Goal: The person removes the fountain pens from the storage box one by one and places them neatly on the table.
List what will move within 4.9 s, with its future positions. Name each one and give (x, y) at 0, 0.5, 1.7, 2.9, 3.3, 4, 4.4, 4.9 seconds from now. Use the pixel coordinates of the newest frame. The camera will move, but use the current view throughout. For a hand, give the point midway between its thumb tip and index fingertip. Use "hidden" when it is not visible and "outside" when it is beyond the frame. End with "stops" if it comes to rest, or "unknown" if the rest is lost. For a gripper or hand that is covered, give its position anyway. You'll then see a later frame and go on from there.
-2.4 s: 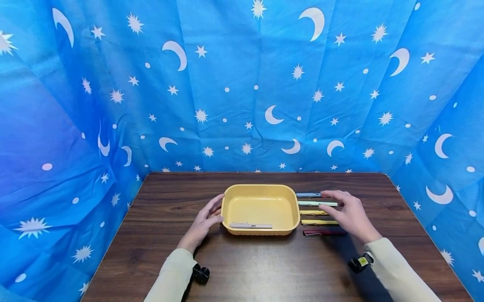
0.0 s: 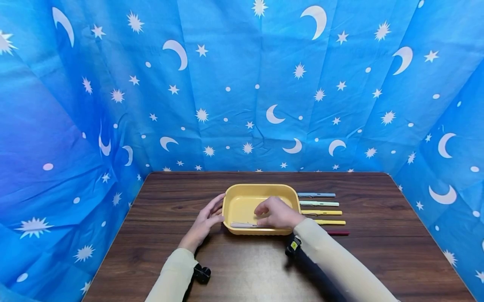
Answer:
pale pink fountain pen: (251, 225) (252, 225) (256, 220) (259, 216) (263, 209) (277, 204) (291, 204) (312, 204)
right hand: (245, 217) (246, 222) (253, 221) (255, 214) (258, 209) (272, 202) (284, 203) (306, 205)

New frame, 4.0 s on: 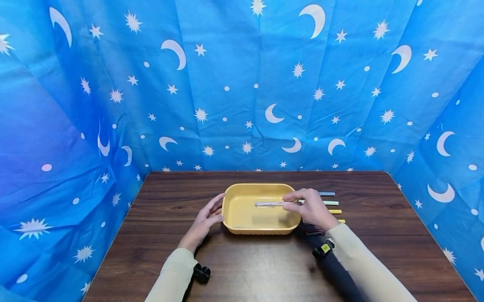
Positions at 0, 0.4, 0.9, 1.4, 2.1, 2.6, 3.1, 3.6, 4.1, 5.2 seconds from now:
pale pink fountain pen: (277, 204) (290, 204) (312, 204) (330, 211) (332, 228) (331, 236) (330, 242) stops
right hand: (271, 202) (284, 202) (306, 204) (324, 211) (324, 225) (323, 231) (322, 237) stops

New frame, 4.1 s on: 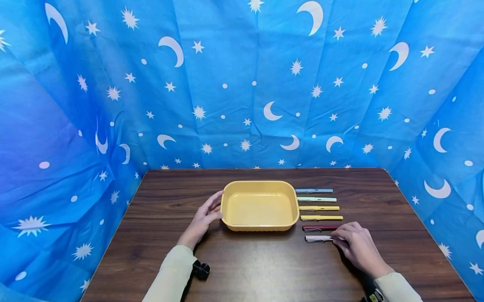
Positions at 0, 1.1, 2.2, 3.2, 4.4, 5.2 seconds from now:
pale pink fountain pen: (327, 238) (329, 238) (339, 241) stops
right hand: (320, 236) (320, 235) (322, 202) (272, 187) (253, 220) (257, 219)

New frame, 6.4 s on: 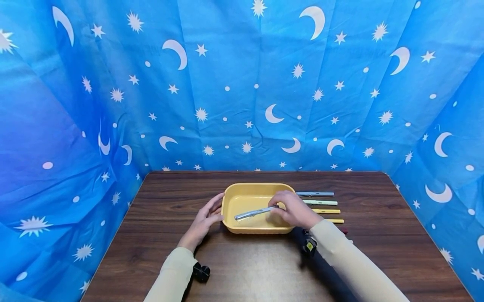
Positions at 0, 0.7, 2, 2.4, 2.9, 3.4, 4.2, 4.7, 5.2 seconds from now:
light blue fountain pen: (257, 212) (272, 211) (309, 230) (317, 243) (323, 251) (327, 254) (330, 253) stops
right hand: (258, 208) (273, 211) (312, 229) (320, 239) (326, 247) (328, 251) (331, 252) stops

